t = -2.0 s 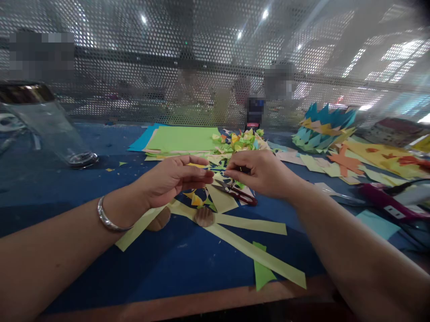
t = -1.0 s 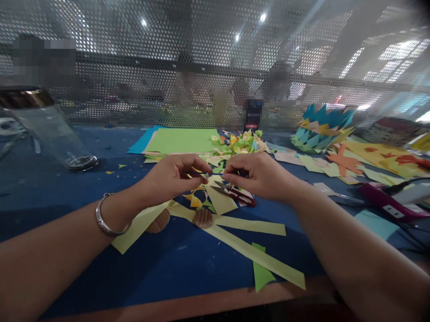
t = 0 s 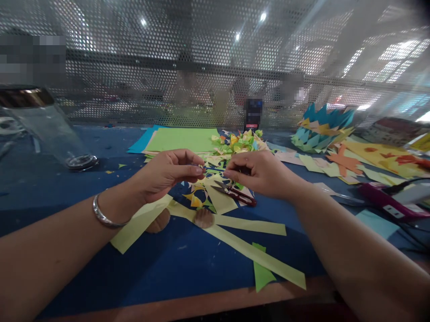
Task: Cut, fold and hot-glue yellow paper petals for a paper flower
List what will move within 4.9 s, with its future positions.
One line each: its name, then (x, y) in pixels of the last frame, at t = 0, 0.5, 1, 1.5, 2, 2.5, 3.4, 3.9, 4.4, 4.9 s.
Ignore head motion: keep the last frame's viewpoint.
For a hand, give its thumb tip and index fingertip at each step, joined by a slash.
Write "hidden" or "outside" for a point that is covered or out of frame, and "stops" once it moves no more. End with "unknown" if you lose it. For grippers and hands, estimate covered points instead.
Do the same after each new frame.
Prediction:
small yellow paper flower: (196, 202) (196, 202) (196, 202) (196, 202) (196, 202) (196, 202) (203, 171) (205, 175) (208, 172) (211, 177)
left hand: (206, 169)/(202, 164) (196, 161)/(192, 156) (207, 171)/(201, 167) (216, 182)/(210, 175) (216, 181)/(210, 173) (199, 186)/(208, 184) (204, 178)/(211, 163) (202, 180)/(215, 160) (204, 176)/(214, 157) (202, 185)/(223, 163)
right hand: (228, 174)/(233, 179) (230, 179)/(240, 184) (226, 189)/(242, 196) (219, 183)/(212, 180) (219, 180)/(217, 180) (220, 184)/(219, 185) (218, 172)/(223, 178) (211, 178)/(215, 181) (215, 176)/(218, 179) (220, 181)/(214, 178)

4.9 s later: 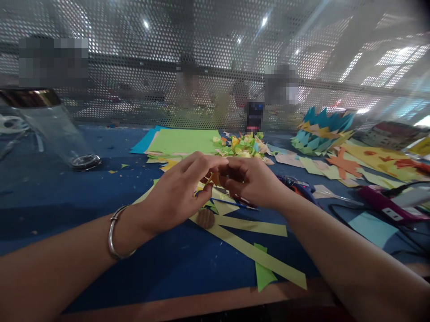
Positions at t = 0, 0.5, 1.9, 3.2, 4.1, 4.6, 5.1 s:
small yellow paper flower: (215, 177) (219, 176) (211, 192) (220, 173) stops
left hand: (205, 185)/(226, 164) (217, 178)/(216, 159) (212, 190)/(211, 184) (208, 178)/(216, 176) (210, 178)/(216, 177) (209, 178)/(213, 175) (208, 177)/(213, 173)
right hand: (222, 182)/(217, 179) (224, 179)/(222, 181) (219, 195)/(211, 189) (224, 178)/(222, 172) stops

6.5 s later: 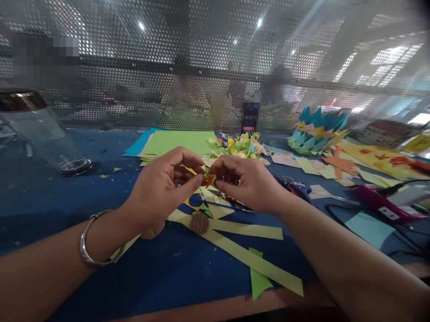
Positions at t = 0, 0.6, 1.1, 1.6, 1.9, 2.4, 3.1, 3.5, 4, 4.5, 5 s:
left hand: (208, 178)/(204, 168) (197, 181)/(207, 182) (200, 182)/(211, 181) (206, 183)/(212, 180) (207, 182)/(213, 180) (207, 182)/(212, 181) (207, 180)/(212, 180) (205, 183)/(213, 180) (206, 183)/(212, 178) (204, 183)/(207, 179) (203, 186)/(207, 183)

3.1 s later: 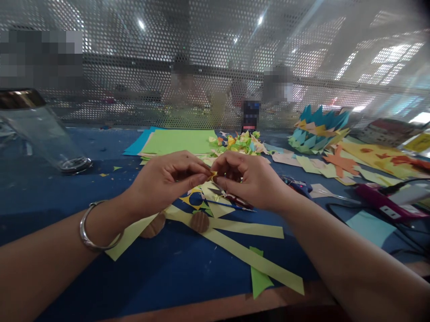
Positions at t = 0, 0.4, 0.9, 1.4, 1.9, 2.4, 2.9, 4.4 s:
small yellow paper flower: (213, 174) (213, 176) (212, 175) (209, 177) (207, 181) (206, 183) (204, 184) (199, 184)
left hand: (207, 178)/(213, 178) (206, 181)/(213, 178) (207, 182)/(212, 176) (204, 181)/(208, 178) (203, 184)/(207, 181) (201, 185)/(205, 185) (201, 185)/(204, 187) (193, 185)/(193, 189)
right hand: (218, 181)/(215, 176) (220, 181)/(216, 177) (218, 180)/(214, 177) (215, 182)/(211, 177) (214, 186)/(210, 182) (213, 187)/(208, 184) (212, 188)/(207, 187) (207, 184)/(201, 188)

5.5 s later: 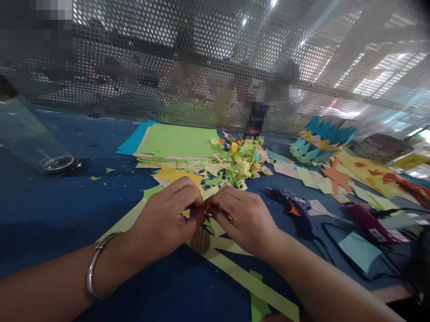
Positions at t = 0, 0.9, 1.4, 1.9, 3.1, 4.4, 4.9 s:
blue hot glue gun: (296, 208) (298, 209) (323, 218) (332, 220) (286, 250) (304, 214) (294, 206)
small yellow paper flower: (206, 207) (203, 194) (208, 199) (212, 204) (217, 217) (202, 189) (198, 184)
left hand: (197, 206)/(198, 213) (197, 192)/(199, 191) (202, 198)/(201, 202) (205, 206)/(205, 214) (209, 217)/(208, 228) (198, 196)/(196, 194) (194, 189)/(192, 185)
right hand: (215, 207)/(210, 212) (303, 225)/(311, 219) (332, 236)/(323, 237) (338, 238)/(320, 229) (264, 264)/(272, 278) (295, 220)/(295, 239) (301, 208)/(314, 219)

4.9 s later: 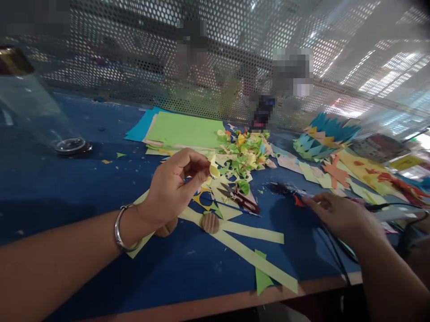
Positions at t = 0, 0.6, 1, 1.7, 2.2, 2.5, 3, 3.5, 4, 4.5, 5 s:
small yellow paper flower: (213, 168) (207, 162) (208, 162) (214, 169) (218, 174) (221, 177) (223, 177) (223, 178) (225, 179) (225, 180) (216, 171)
left hand: (209, 173)/(208, 169) (205, 166)/(202, 161) (207, 165)/(203, 160) (209, 172)/(208, 168) (212, 179)/(212, 180) (215, 182)/(215, 186) (216, 183)/(216, 188) (216, 186)/(218, 190) (217, 184)/(218, 188) (217, 187)/(218, 190) (214, 178)/(213, 181)
right hand: (303, 198)/(313, 208) (239, 187)/(237, 191) (240, 195)/(235, 195) (233, 198)/(229, 201) (239, 181)/(237, 183) (239, 179)/(236, 179) (238, 181)/(234, 182) (237, 182)/(232, 184) (233, 186)/(232, 178) (232, 186)/(232, 182) (236, 183)/(237, 181)

